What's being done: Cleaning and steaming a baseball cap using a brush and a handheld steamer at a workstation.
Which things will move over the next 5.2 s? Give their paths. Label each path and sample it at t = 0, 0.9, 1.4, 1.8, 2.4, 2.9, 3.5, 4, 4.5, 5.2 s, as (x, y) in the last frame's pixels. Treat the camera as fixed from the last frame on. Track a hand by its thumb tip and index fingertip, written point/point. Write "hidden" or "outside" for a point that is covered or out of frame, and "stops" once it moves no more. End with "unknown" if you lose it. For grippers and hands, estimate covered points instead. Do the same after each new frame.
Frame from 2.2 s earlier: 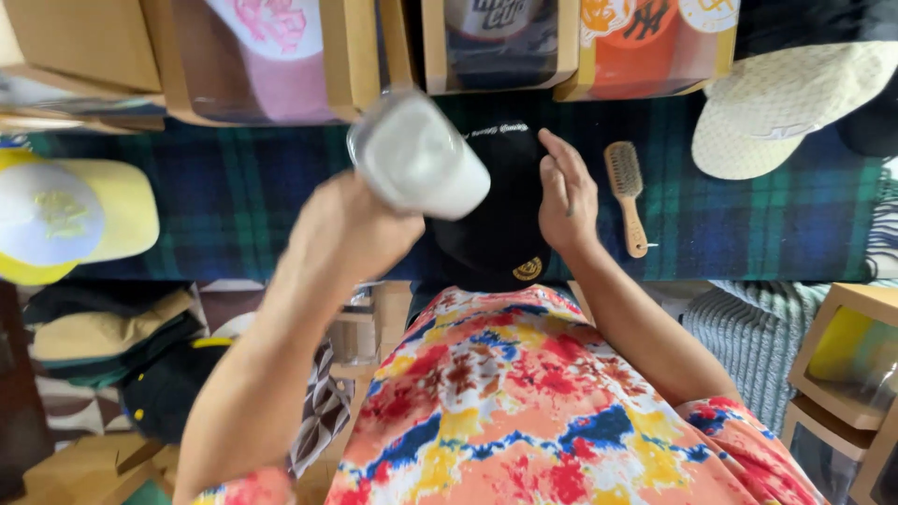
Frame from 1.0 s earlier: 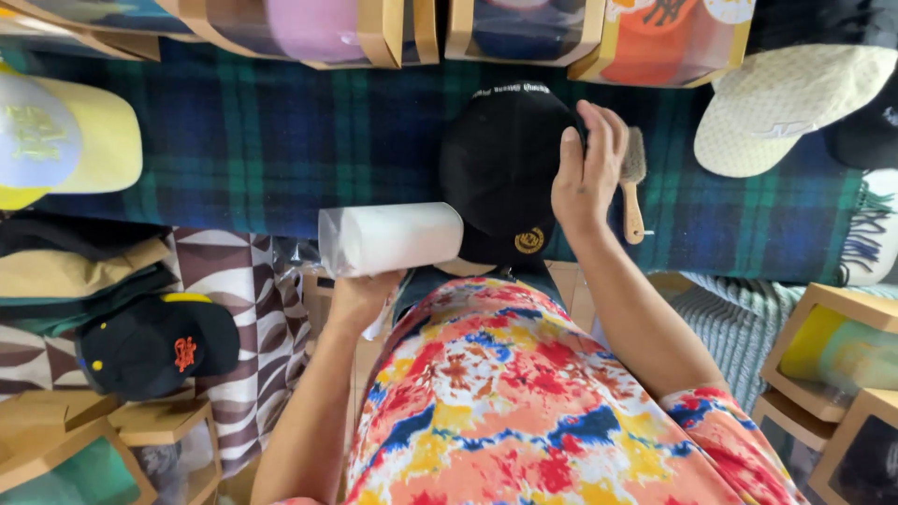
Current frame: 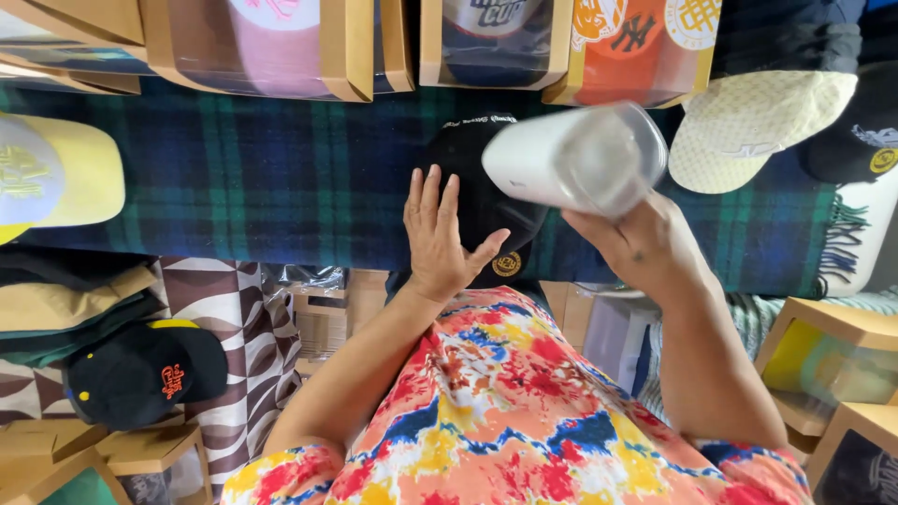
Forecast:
white handheld steamer: (572, 161) (532, 124) (606, 150) (597, 99) (598, 156) (626, 154) (573, 60) (486, 41) (539, 33) (465, 35)
left hand: (509, 232)/(454, 176) (503, 233)/(451, 179) (482, 198)/(451, 164) (488, 145)/(470, 112) (479, 150)/(463, 112) (472, 150)/(456, 116) (470, 153)/(447, 114) (462, 156)/(429, 108) stops
right hand: (572, 211)/(599, 203) (537, 186)/(560, 150) (621, 211)/(603, 206) (596, 137)/(621, 162) (612, 171)/(587, 192) (636, 178)/(631, 196) (592, 90)/(594, 77) (506, 27)/(519, 4) (558, 35)/(605, 73) (482, 36)/(534, 34)

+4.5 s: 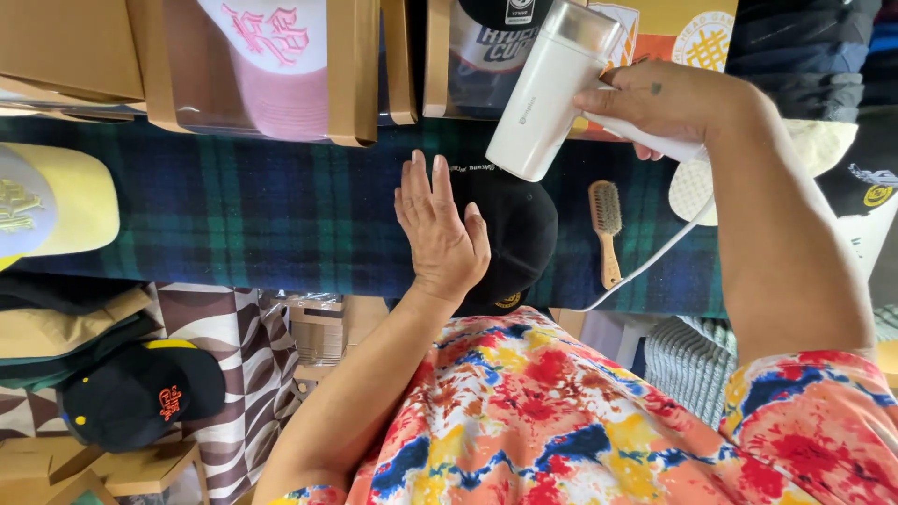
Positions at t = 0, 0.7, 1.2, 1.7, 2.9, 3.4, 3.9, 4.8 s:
white handheld steamer: (554, 91) (480, 96) (614, 142) (609, 194) (610, 132) (640, 221) (579, 205) (600, 204)
left hand: (470, 205)/(440, 163) (475, 206)/(437, 163) (469, 205)/(446, 156) (472, 197)/(467, 165) (469, 198)/(464, 165) (482, 164)/(477, 151) (478, 166)/(481, 151) (482, 242)/(458, 206)
right hand: (574, 97)/(618, 133) (499, 102)/(549, 95) (637, 162)/(639, 180) (621, 213)/(605, 230) (632, 156)/(632, 167) (648, 269)/(654, 264) (570, 264)/(606, 224) (592, 267)/(626, 246)

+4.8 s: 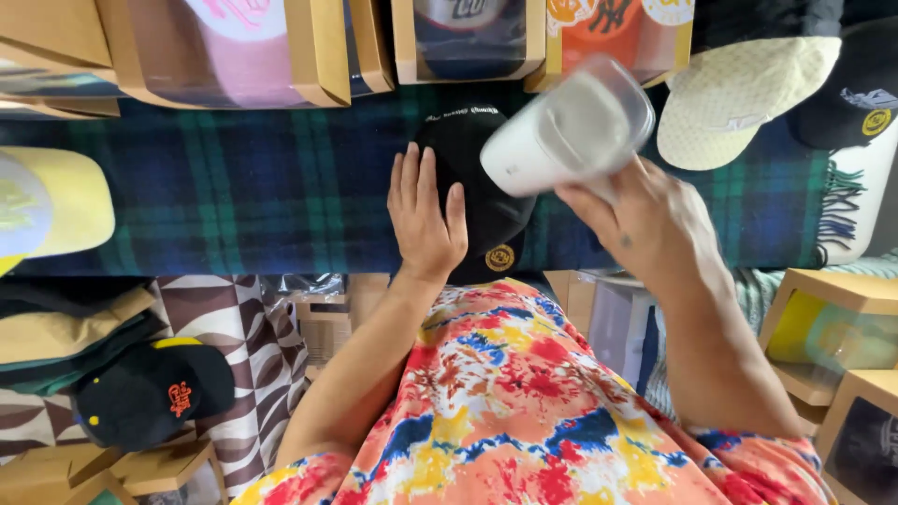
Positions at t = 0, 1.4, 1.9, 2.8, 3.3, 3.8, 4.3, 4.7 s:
white handheld steamer: (567, 129) (596, 248) (553, 280) (550, 286) (567, 286) (557, 281) (627, 122) (605, 213)
left hand: (457, 189)/(430, 154) (495, 126)/(468, 103) (496, 122)/(467, 100) (498, 118)/(469, 97) (499, 117)/(469, 97) (497, 115)/(469, 98) (476, 97)/(462, 106) (488, 275)/(480, 222)
right hand: (566, 195)/(600, 171) (587, 282)/(585, 287) (561, 327)/(592, 296) (544, 291)/(580, 248) (576, 286)/(602, 252) (568, 247)/(597, 200) (609, 165)/(626, 155) (551, 271)/(548, 267)

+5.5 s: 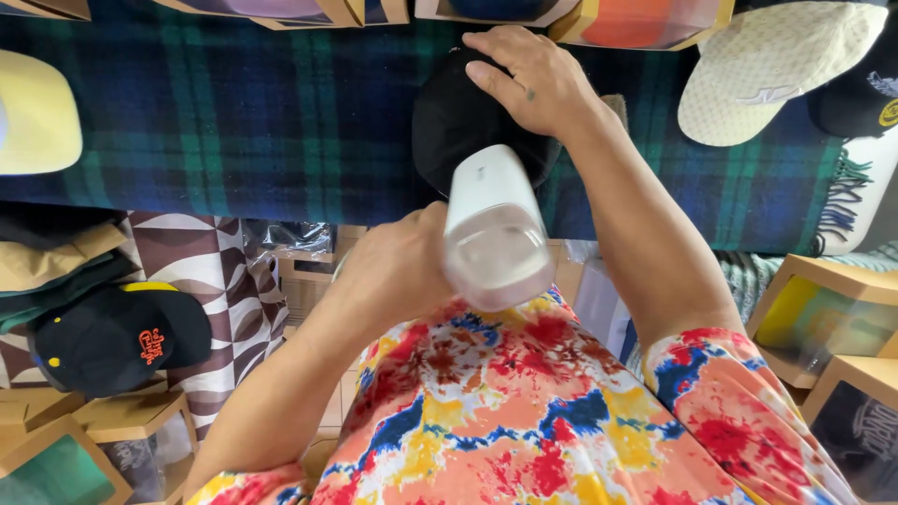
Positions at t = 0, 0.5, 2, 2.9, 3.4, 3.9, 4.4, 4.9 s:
white handheld steamer: (495, 227) (444, 245) (410, 248) (451, 232) (415, 248) (388, 143) (414, 123) (355, 168)
left hand: (464, 282)/(438, 238) (413, 272)/(398, 256) (396, 248)/(387, 242) (422, 263)/(402, 249) (413, 244)/(403, 223) (389, 180)/(383, 143) (396, 174)/(389, 149) (368, 210)/(369, 208)
right hand: (475, 67)/(467, 34) (473, 66)/(466, 35) (474, 68)/(468, 37) (471, 66)/(468, 34) (473, 67)/(467, 36) (472, 68)/(467, 35) (486, 55)/(474, 33) (495, 46)/(486, 31)

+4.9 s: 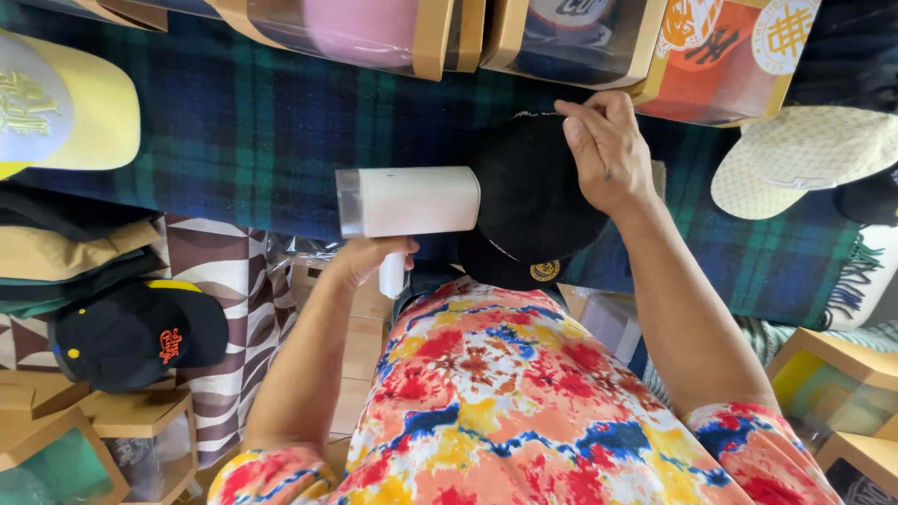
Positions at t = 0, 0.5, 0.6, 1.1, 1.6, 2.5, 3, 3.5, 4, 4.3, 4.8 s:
white handheld steamer: (407, 203) (409, 170) (415, 154) (523, 118) (658, 137) (638, 39) (579, 138) (398, 222) (545, 261) (662, 264) (660, 189)
left hand: (415, 245)/(414, 242) (410, 202)/(402, 213) (414, 194)/(404, 203) (492, 167)/(467, 142) (574, 170)/(564, 126) (572, 76)/(566, 71) (514, 184)/(494, 145) (411, 258)/(402, 242) (549, 352)/(522, 279) (560, 247)/(541, 206) (558, 243)/(541, 203)
right hand: (572, 122)/(561, 103) (593, 108)/(590, 118) (599, 109)/(592, 114) (596, 154)/(612, 127) (547, 208)/(638, 174) (540, 204)/(649, 158) (576, 198)/(604, 173) (594, 192)/(596, 170) (506, 347)/(520, 290) (665, 312)/(669, 294) (661, 253)/(686, 234)

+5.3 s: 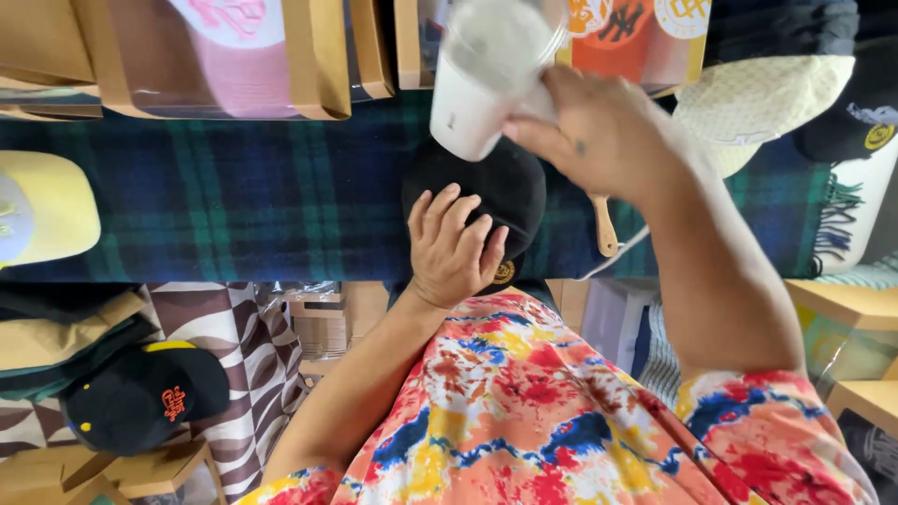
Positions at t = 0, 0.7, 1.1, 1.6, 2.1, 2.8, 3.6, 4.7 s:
white handheld steamer: (491, 73) (599, 101) (598, 199) (572, 235) (583, 218) (569, 282) (418, 294) (439, 297)
left hand: (503, 230)/(487, 222) (499, 225)/(485, 220) (498, 220)/(483, 219) (495, 146)/(480, 113) (499, 142)/(481, 111) (396, 221)/(406, 223) (381, 244)/(429, 254) (389, 248)/(429, 247)
right hand: (513, 128)/(545, 97) (604, 164)/(606, 169) (605, 220)/(589, 236) (562, 285)/(590, 275) (572, 273)/(590, 266) (567, 310)/(579, 316) (447, 325)/(454, 280) (465, 328)/(470, 283)

